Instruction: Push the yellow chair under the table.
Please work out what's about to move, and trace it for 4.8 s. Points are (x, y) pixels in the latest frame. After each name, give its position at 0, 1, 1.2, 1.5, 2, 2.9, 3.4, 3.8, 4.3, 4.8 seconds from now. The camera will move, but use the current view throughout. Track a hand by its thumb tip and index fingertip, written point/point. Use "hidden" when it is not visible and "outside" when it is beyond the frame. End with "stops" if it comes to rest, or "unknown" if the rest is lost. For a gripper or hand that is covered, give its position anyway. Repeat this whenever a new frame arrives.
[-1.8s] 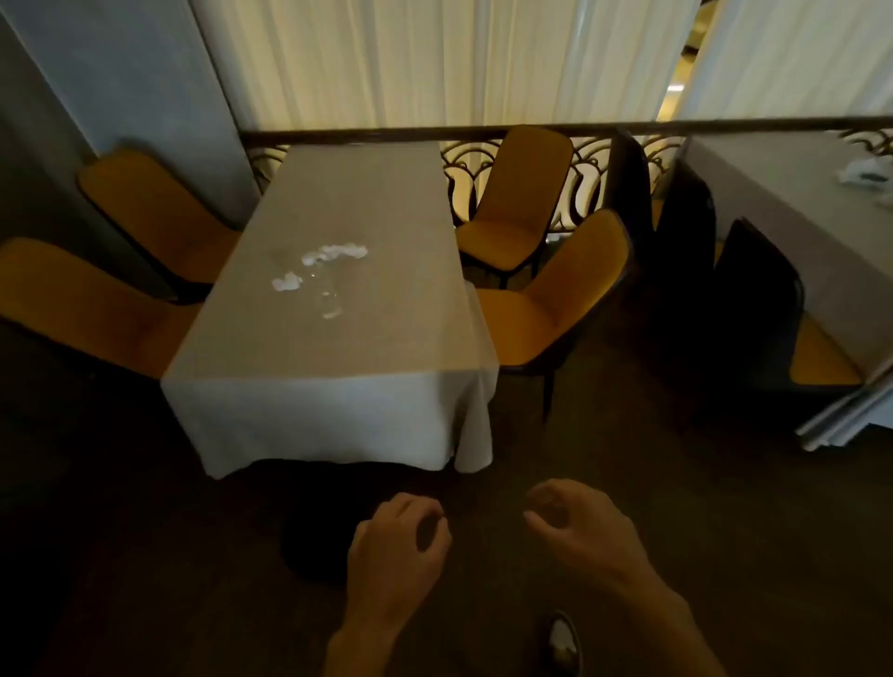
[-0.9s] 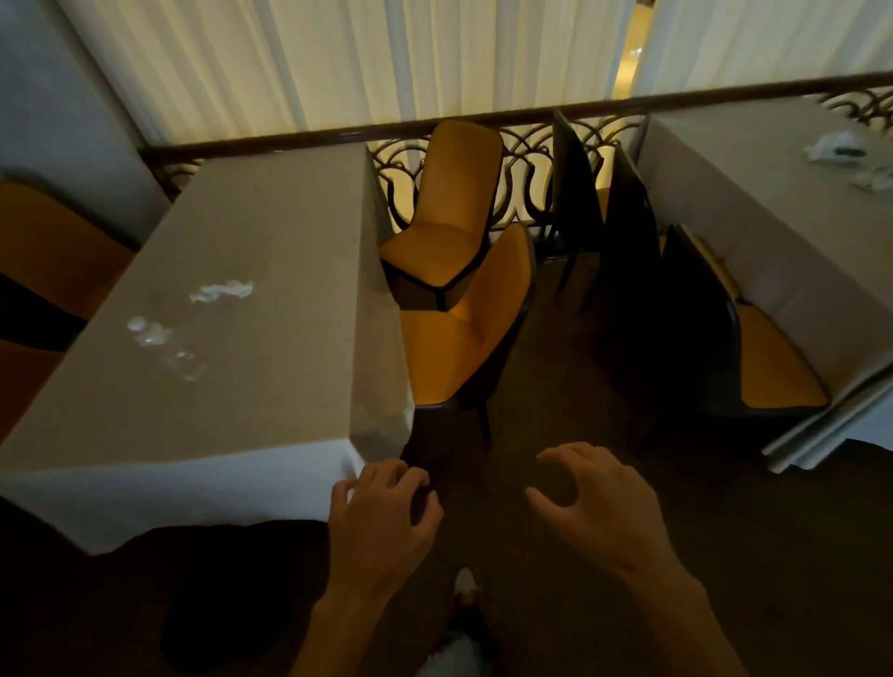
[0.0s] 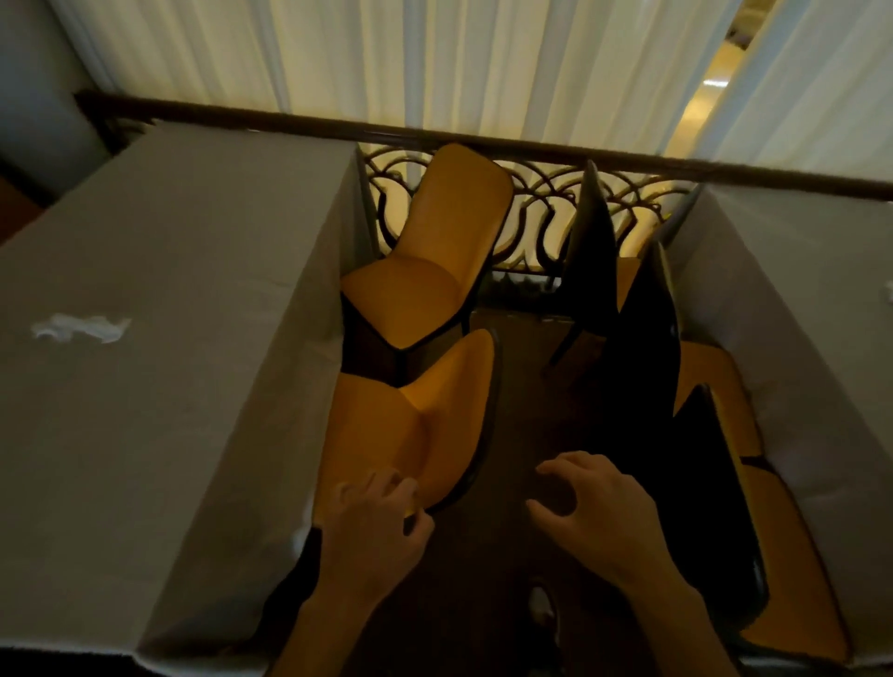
yellow chair with black back: (412, 426) (412, 426) (412, 426) (407, 434) (410, 436) (370, 423) (323, 424) (295, 420) (290, 414) (281, 408)
left hand: (424, 509)/(420, 496) (473, 388)/(461, 382) (477, 394)/(456, 391) (486, 409)/(467, 418) (488, 416)/(467, 434) (435, 389)/(411, 411) (361, 387)/(329, 412) (289, 387)/(266, 410) (265, 374)/(245, 404) (264, 368)/(245, 390)
right hand: (523, 494)/(536, 451) (499, 344)/(476, 330) (489, 357)/(465, 351) (497, 371)/(467, 379) (494, 367)/(467, 372) (440, 349)/(422, 356) (372, 350)/(357, 358) (307, 343)/(299, 352) (280, 335)/(274, 342) (277, 325)/(278, 337)

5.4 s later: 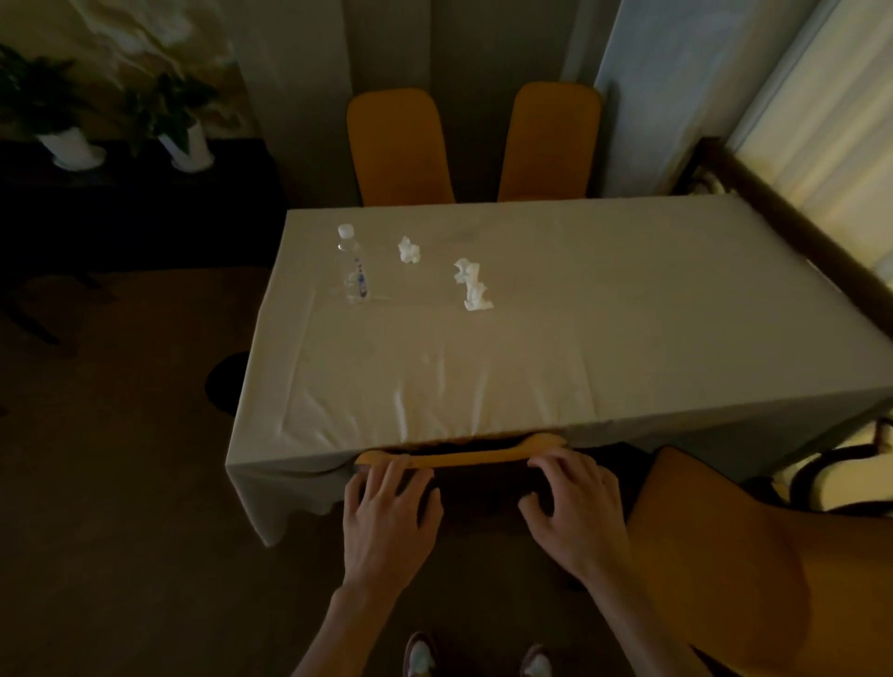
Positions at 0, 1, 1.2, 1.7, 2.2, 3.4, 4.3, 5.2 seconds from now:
yellow chair with black back: (767, 572) (767, 572) (767, 572) (767, 572) (767, 572) (791, 591) (809, 591) (756, 514)
left hand: (433, 491)/(428, 474) outside outside outside outside outside outside outside
right hand: (527, 492)/(531, 468) outside outside outside outside outside outside outside

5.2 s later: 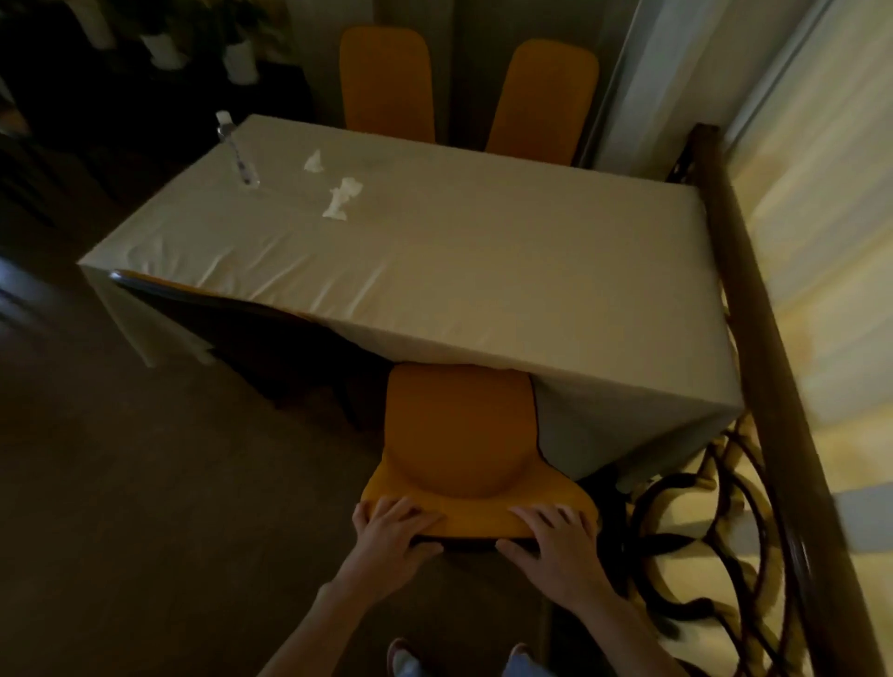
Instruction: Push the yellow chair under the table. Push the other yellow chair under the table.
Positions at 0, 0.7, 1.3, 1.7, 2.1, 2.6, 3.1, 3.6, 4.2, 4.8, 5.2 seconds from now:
yellow chair with black back: (467, 458) (442, 412) (442, 377) (443, 365) (440, 361) stops
left hand: (444, 548)/(444, 514) (389, 441)/(399, 423) (398, 367)/(405, 355) (405, 342)/(410, 333) (399, 345)/(404, 332) (317, 315)/(327, 296) (200, 384)/(203, 345) outside outside outside outside
right hand: (502, 539)/(512, 508) (441, 444)/(459, 438) (443, 371)/(459, 377) (449, 348)/(464, 355) (444, 346)/(463, 352) (411, 318)/(422, 300) (283, 343)/(276, 293) (65, 358)/(51, 310) outside outside outside

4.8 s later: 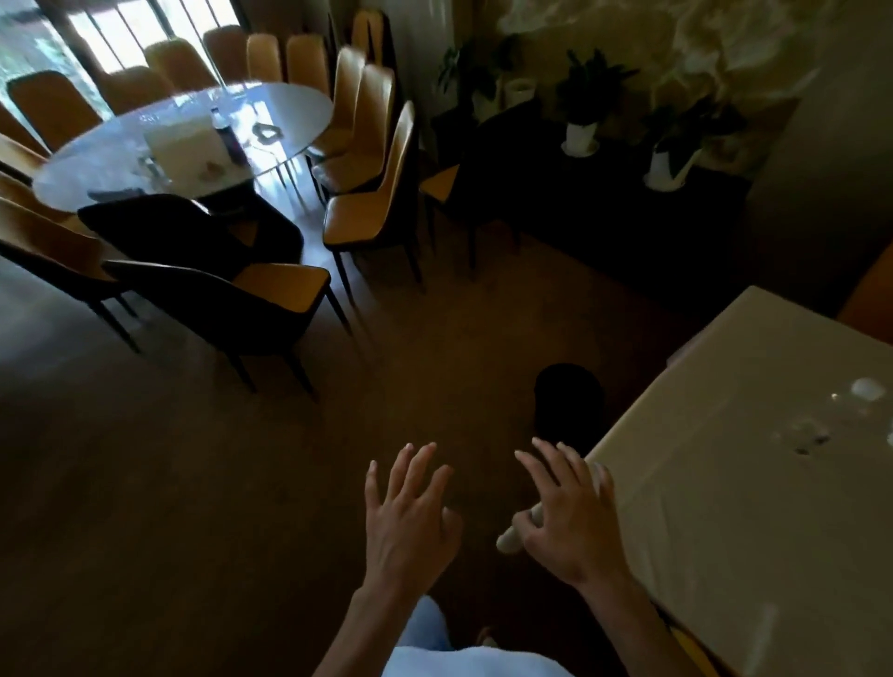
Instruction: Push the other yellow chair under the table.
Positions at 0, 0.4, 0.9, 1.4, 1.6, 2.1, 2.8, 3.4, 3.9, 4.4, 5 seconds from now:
yellow chair with black back: (872, 300) (872, 300) (872, 300) (872, 300) (872, 300) (872, 300) (872, 300) (872, 300) (872, 300) (872, 300) outside
left hand: (450, 520)/(451, 478) (458, 340)/(464, 320) (467, 224)/(476, 216) (548, 165)/(556, 160) (591, 147)/(601, 140) (692, 142)/(713, 132) (831, 118)/(853, 121) outside outside outside outside
right hand: (518, 519)/(519, 458) (490, 340)/(497, 315) (488, 229)/(503, 214) (564, 171)/(580, 156) (605, 155)/(625, 140) (708, 141)/(738, 131) (841, 119)/(871, 125) outside outside outside outside

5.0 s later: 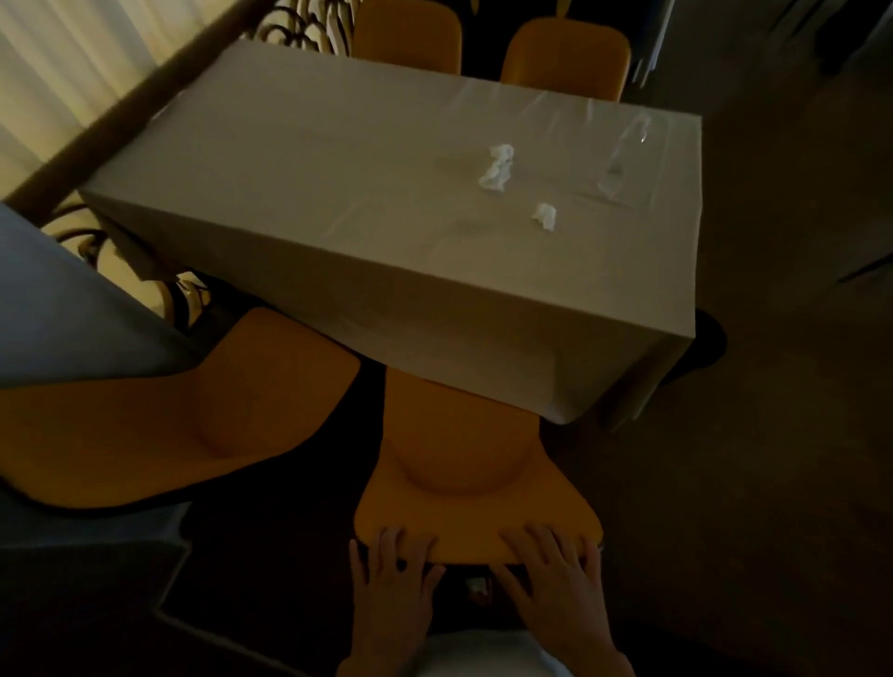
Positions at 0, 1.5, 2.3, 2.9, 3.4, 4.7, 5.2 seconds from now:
yellow chair with black back: (469, 472) (471, 351) (483, 324) (491, 319) (477, 299) (437, 313) (437, 313)
left hand: (436, 560)/(429, 560) (430, 347)/(425, 345) (449, 277)/(443, 288) (460, 283)/(454, 285) (414, 254)/(417, 253) (20, 428)/(46, 413) outside/(10, 389)
right hand: (496, 562)/(503, 545) (473, 349)/(486, 347) (489, 273)/(497, 290) (499, 285)/(508, 288) (477, 265)/(487, 254) (91, 408)/(119, 358) (77, 383)/(110, 342)

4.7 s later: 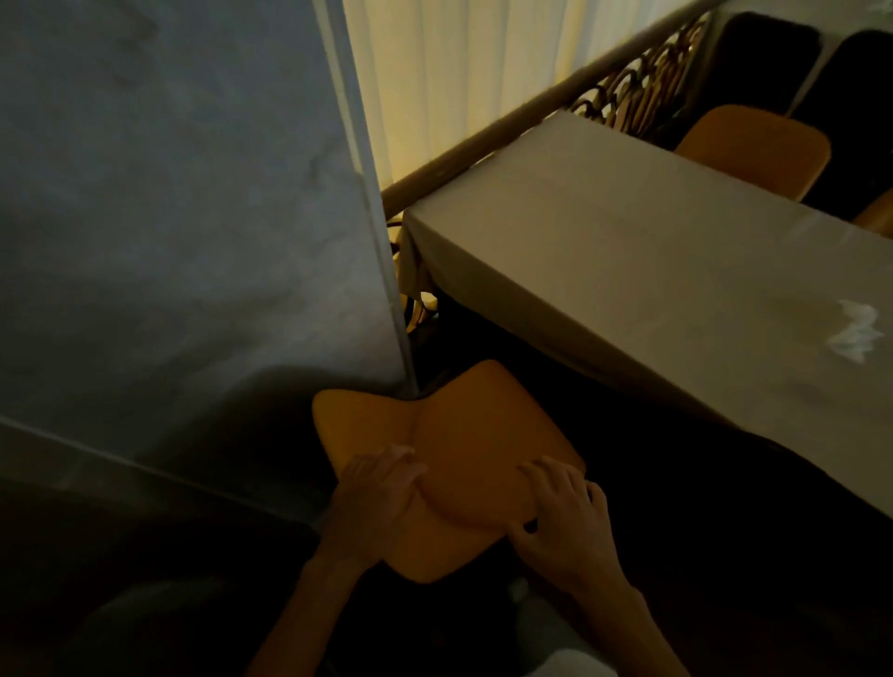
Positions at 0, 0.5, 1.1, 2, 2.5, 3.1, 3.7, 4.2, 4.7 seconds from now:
yellow chair with black back: (440, 468) (440, 468) (440, 468) (453, 478) (475, 466) (515, 437) (535, 426) (551, 408) (565, 410)
left hand: (417, 492)/(425, 476) (390, 450)/(400, 434) (372, 435)/(388, 426) (320, 456)/(337, 443) (352, 444)/(364, 437) (428, 406)/(437, 402) (488, 380)/(486, 379) (532, 333)/(528, 337) (568, 306)/(557, 315)
right hand: (503, 516)/(519, 458) (472, 465)/(490, 422) (400, 468)/(445, 448) (337, 489)/(367, 503) (369, 477)/(404, 488) (456, 441)/(484, 446) (520, 406)/(542, 416) (565, 360)/(581, 369) (601, 325)/(614, 337)

